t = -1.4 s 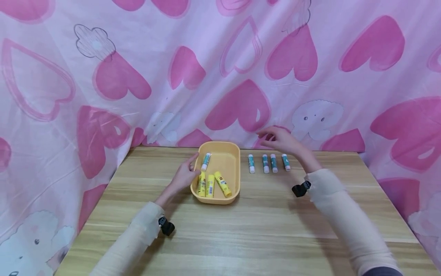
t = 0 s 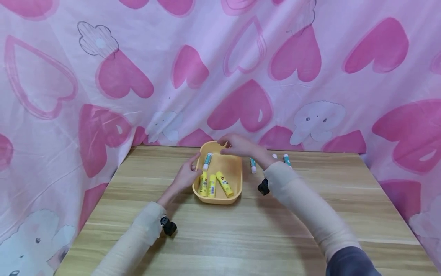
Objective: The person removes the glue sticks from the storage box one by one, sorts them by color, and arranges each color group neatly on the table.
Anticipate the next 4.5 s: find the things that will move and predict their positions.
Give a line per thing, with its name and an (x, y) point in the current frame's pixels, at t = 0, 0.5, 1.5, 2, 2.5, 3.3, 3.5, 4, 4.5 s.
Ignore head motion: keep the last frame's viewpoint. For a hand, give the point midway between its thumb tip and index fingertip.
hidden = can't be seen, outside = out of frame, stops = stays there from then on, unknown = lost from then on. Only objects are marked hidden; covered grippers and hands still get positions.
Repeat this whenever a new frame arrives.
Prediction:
teal and white glue stick: (207, 161) (207, 161) (207, 161) (207, 161) (206, 162) (209, 161) (210, 158) (218, 149) (233, 147)
right hand: (219, 148) (212, 152) (207, 168) (208, 166) (208, 168) (209, 169) (212, 166) (218, 153) (233, 147)

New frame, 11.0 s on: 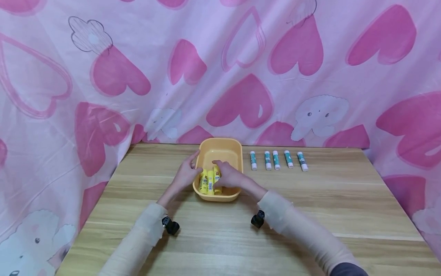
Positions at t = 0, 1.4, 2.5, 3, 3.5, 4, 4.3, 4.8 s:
yellow glue stick: (217, 179) (228, 163) (257, 172) (259, 184) (260, 189) (259, 188) (263, 194) (263, 194)
right hand: (212, 175) (225, 158) (256, 168) (257, 180) (256, 181) (257, 180) (257, 177) (249, 165)

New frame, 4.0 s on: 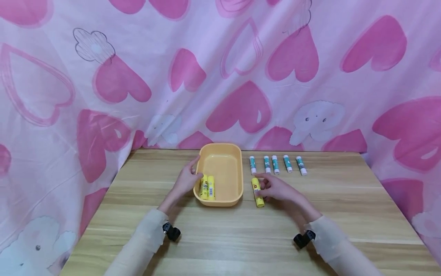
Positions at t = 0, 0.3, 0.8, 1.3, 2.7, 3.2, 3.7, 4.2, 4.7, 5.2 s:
yellow glue stick: (211, 188) (211, 188) (211, 188) (211, 188) (211, 188) (211, 188) (212, 187) (215, 177) (226, 169) (242, 170)
right hand: (256, 185) (257, 182) (248, 170) (235, 167) (210, 181) (209, 187) (209, 187) (213, 173) (224, 164) (240, 164)

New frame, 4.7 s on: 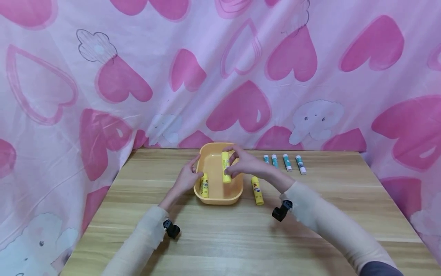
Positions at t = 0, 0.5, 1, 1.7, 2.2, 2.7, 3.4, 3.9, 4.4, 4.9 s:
yellow glue stick: (226, 167) (240, 169) (256, 175) (269, 187) (274, 192) (272, 192) (274, 195) stops
right hand: (224, 162) (240, 163) (256, 168) (268, 181) (271, 185) (270, 185) (270, 179) (260, 176) (247, 174) (235, 173)

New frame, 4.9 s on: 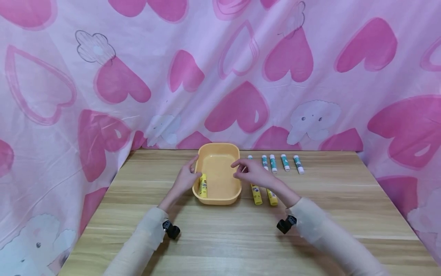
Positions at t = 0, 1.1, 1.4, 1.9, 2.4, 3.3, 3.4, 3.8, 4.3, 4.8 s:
yellow glue stick: (203, 186) (203, 186) (203, 186) (203, 185) (205, 186) (219, 172) (220, 172) (231, 170) (251, 172) (266, 177)
right hand: (233, 172) (208, 178) (206, 181) (202, 183) (203, 183) (218, 166) (219, 165) (230, 164) (251, 164) (267, 169)

